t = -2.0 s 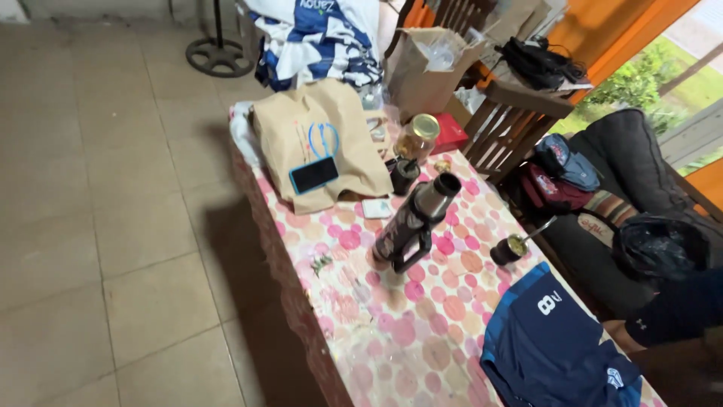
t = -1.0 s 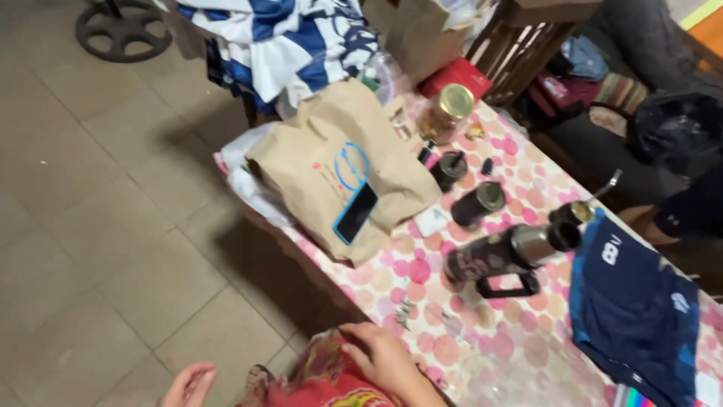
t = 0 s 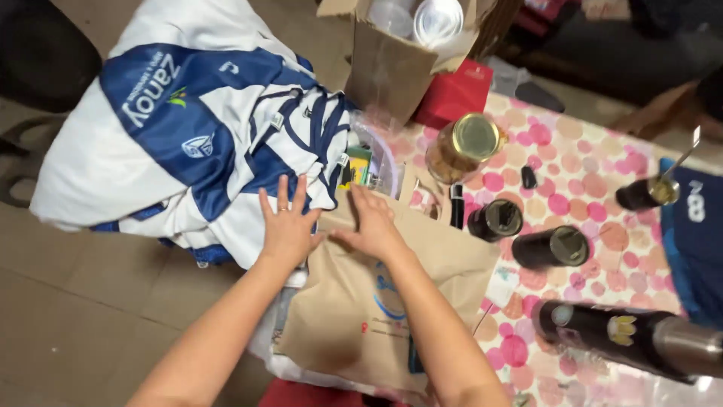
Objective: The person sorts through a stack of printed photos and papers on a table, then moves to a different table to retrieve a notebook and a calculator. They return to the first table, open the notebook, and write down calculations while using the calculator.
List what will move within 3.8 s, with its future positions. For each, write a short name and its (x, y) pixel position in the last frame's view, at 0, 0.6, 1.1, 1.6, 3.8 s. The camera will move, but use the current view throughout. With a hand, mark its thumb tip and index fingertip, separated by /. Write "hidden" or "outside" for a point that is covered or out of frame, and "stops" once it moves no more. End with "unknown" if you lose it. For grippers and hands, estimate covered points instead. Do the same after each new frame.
stack of blue and white jerseys: (192, 130) (201, 122) (206, 121) (204, 120) hidden
left hand: (323, 235)/(320, 211) (261, 182)/(268, 152) (239, 173)/(251, 133) (220, 160)/(225, 119) outside
right hand: (327, 234)/(351, 184) (342, 244)/(348, 240) (323, 243)/(316, 230) (292, 196)/(293, 176) outside

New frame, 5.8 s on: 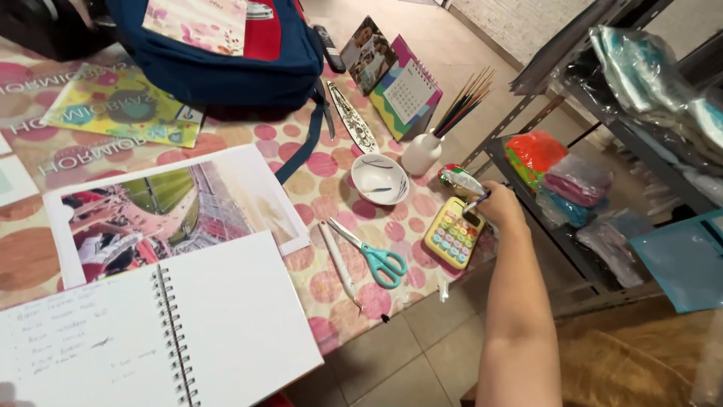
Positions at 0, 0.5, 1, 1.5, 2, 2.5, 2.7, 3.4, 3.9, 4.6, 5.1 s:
dark blue pencil: (477, 201) (459, 207) (448, 251) (443, 239) (290, 350) (310, 348) (292, 394) (290, 396) (275, 406) (298, 384) (290, 377)
yellow calculator with pastel keys: (454, 233) (454, 233) (429, 245) (428, 232) (238, 338) (219, 337) stops
white, red and green snack packet: (465, 184) (450, 190) (464, 209) stops
right hand: (471, 199)/(478, 184) (444, 206)/(458, 187) (422, 239)/(458, 242) (423, 233)/(446, 225) (259, 328)/(272, 294) (288, 318)/(279, 303) (276, 377)/(274, 380) (274, 372)/(258, 375) (254, 396)/(255, 395) (282, 345)/(275, 350) (267, 342)/(256, 338)

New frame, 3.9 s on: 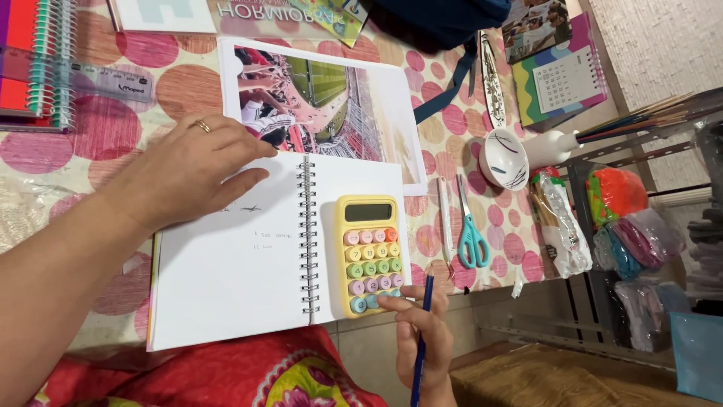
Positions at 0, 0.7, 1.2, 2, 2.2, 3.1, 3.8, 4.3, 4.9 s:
dark blue pencil: (421, 340) (436, 328) (422, 318) (398, 334) (400, 337) (446, 343) (419, 341) (390, 318) (390, 319)
left hand: (262, 174)/(268, 150) (258, 174)/(267, 149) (260, 172)/(269, 148) (259, 173)/(269, 147) (259, 174)/(268, 149) (259, 173)/(268, 148) (259, 173)/(268, 149) (245, 151)/(248, 123) (218, 145)/(211, 121)
right hand: (404, 323)/(398, 322) (427, 287)/(417, 288) (406, 276)/(396, 269) (384, 311)/(362, 307) (383, 317)/(360, 309) (438, 316)/(420, 309) (376, 326)/(415, 292) (337, 319)/(405, 263) (345, 313)/(403, 265)

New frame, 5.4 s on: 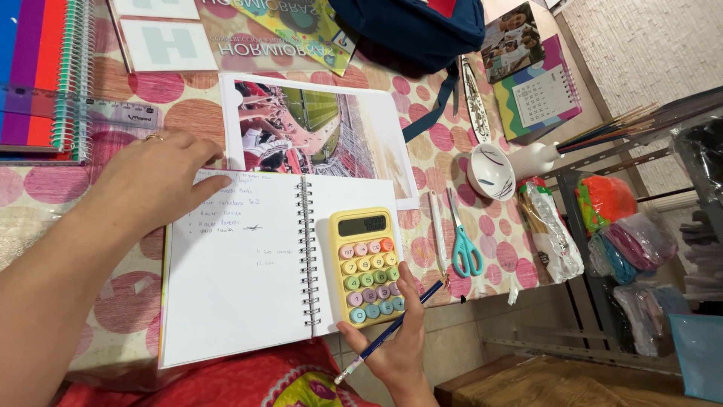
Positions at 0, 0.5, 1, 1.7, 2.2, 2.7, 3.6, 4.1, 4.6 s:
dark blue pencil: (390, 331) (391, 331) (403, 320) (416, 303) (423, 284) (392, 327) (438, 317) (429, 324) (410, 319)
yellow calculator with pastel keys: (367, 266) (369, 266) (383, 257) (379, 248) stops
left hand: (226, 181)/(212, 154) (239, 183)/(214, 163) (251, 179)/(222, 170) (236, 180)/(230, 165) stops
right hand: (345, 325)/(398, 281) (346, 324)/(400, 283) (359, 311)/(413, 273) (380, 301)/(405, 248) (390, 288)/(408, 247) (351, 332)/(371, 295) (427, 280)/(423, 279) (417, 292)/(410, 288) (393, 285)/(383, 272)

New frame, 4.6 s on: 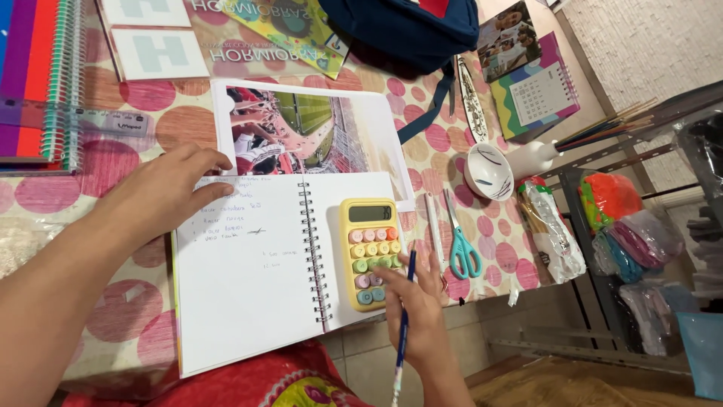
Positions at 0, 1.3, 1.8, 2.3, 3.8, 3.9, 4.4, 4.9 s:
dark blue pencil: (404, 322) (426, 336) (405, 324) (352, 336) (263, 297) (261, 296) (271, 291) (266, 302)
left hand: (229, 187)/(225, 169) (228, 188)/(225, 168) (228, 189)/(227, 171) (226, 213)/(235, 164) (233, 210)/(234, 168) (233, 210)/(234, 167) (233, 210)/(232, 167) (224, 213)/(229, 169)
right hand: (387, 288)/(377, 276) (412, 309)/(401, 295) (367, 313)/(396, 289) (320, 299)/(294, 284) (198, 289)/(202, 295) (199, 287)/(203, 293) (206, 284)/(210, 292) (209, 282)/(219, 290)

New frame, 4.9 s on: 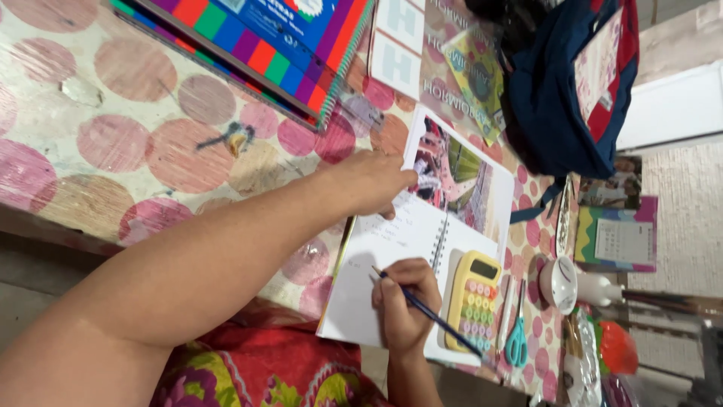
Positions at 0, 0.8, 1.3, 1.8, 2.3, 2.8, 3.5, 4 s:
dark blue pencil: (435, 319) (423, 326) stops
right hand: (388, 276)/(393, 287) (364, 280)/(375, 291) (363, 278)/(372, 288) (362, 279)/(371, 288) (363, 280)/(372, 289) (363, 279)/(374, 289) (367, 279)/(380, 290) (370, 278)/(381, 289)

